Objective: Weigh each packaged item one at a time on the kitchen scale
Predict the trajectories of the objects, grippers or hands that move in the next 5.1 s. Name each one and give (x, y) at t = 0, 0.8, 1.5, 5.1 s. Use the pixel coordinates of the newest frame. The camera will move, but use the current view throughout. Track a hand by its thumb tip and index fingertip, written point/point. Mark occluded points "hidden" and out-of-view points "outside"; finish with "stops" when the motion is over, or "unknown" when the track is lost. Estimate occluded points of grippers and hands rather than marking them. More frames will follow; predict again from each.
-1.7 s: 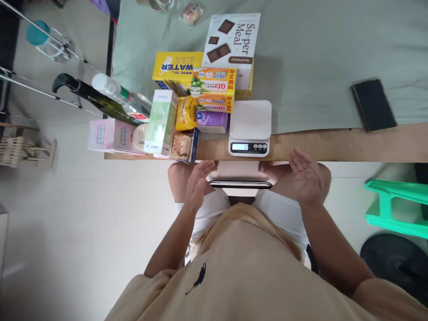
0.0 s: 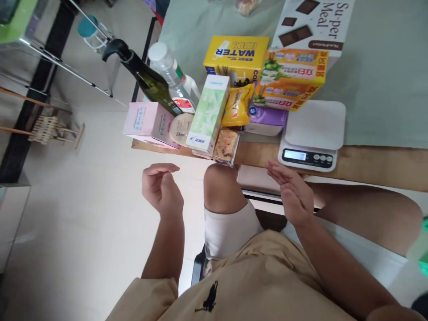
tall pink carton: (150, 123) (146, 124) (267, 203) outside
left hand: (167, 173)/(169, 170) (164, 138)/(126, 124) (292, 239)/(237, 192) outside
right hand: (279, 189)/(272, 170) (236, 166)/(229, 146) (289, 243)/(307, 193) outside

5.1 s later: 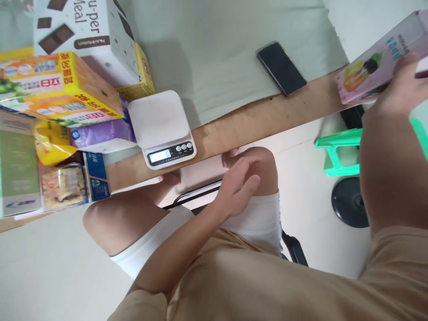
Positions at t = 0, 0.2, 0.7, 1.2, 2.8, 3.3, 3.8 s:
tall pink carton: (383, 61) (376, 61) hidden hidden hidden hidden (373, 69)
light green toothpaste box: (18, 165) (18, 165) (18, 165) (18, 165) (126, 167) (147, 125) (148, 122)
left hand: (259, 174)/(264, 161) (251, 174)/(257, 165) (243, 173)/(251, 164) (76, 254)/(108, 214) (132, 298)/(101, 222) (155, 185)/(137, 147) (130, 193)/(144, 191)
right hand: (407, 67)/outside (395, 66)/outside unknown

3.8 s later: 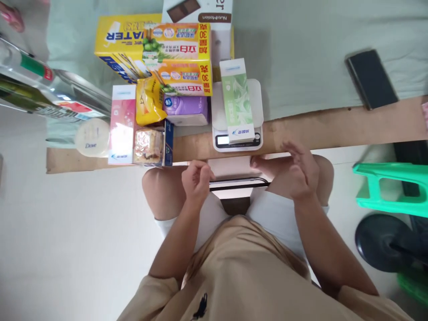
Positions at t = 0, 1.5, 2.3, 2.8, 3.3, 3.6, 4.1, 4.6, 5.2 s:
light green toothpaste box: (237, 100) (237, 100) (356, 134) (427, 129) (426, 114) (425, 106) (414, 105) stops
left hand: (206, 162)/(209, 164) (222, 141)/(227, 137) (365, 224)/(353, 163) (333, 204)/(331, 167) (334, 196)/(329, 165) (337, 195)/(333, 165) (318, 188)/(318, 161) (115, 174)/(114, 170) (145, 174)/(137, 153)
right hand: (292, 168)/(285, 147) (258, 154)/(257, 132) (373, 170)/(379, 164) (414, 164)/outside unknown

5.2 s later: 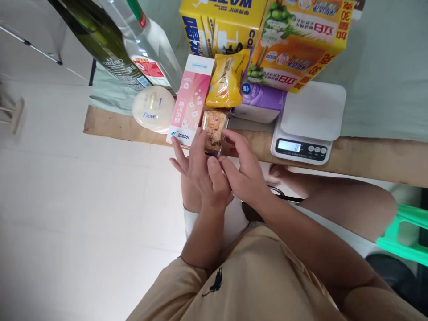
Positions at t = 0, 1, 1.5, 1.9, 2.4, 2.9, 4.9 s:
clear-wrapped pastry snack: (214, 130) (319, 137) (344, 96) (349, 101) (349, 101) (349, 101) hidden
left hand: (209, 159)/(202, 133) (326, 179)/(316, 127) (359, 92)/(359, 66) (300, 138)/(301, 137) (300, 139)/(290, 151) (310, 146)/(308, 138) (284, 136)/(274, 134)
right hand: (219, 158)/(218, 132) (313, 168)/(326, 134) (330, 129)/(330, 104) (387, 163)/(375, 141) (368, 162)/(356, 142) (337, 124)/(355, 102) (395, 145)/(407, 138)

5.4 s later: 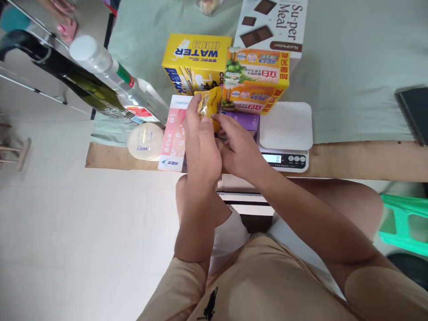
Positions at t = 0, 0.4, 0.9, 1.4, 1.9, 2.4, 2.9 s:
yellow soap packet: (210, 107) (206, 105) (207, 116) (304, 150) (294, 118) (299, 121) (299, 121)
left hand: (201, 124)/(197, 95) (197, 130)/(200, 102) (188, 149)/(186, 117) (312, 199)/(304, 140) (292, 155)/(297, 119) (283, 156)/(287, 133) (281, 158)/(280, 144)
right hand: (213, 141)/(205, 119) (201, 138)/(198, 121) (219, 154)/(207, 131) (309, 183)/(309, 166) (305, 139)/(296, 128) (330, 155)/(330, 136) (329, 157)/(332, 138)

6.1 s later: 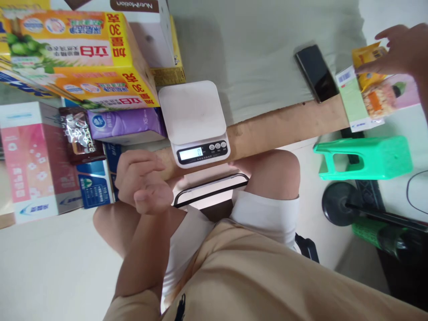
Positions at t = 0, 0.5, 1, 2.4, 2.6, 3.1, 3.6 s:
yellow soap packet: (371, 65) (371, 89) hidden hidden hidden hidden hidden
brown cocoa wafer packet: (80, 134) (80, 134) (80, 134) (142, 168) (178, 133) (179, 115) (182, 120)
left hand: (126, 199)/(164, 171) (104, 217)/(150, 184) outside/(5, 188) (102, 253)/(90, 195) (155, 191)/(159, 149) (180, 139)/(186, 108) (143, 138)/(156, 139)

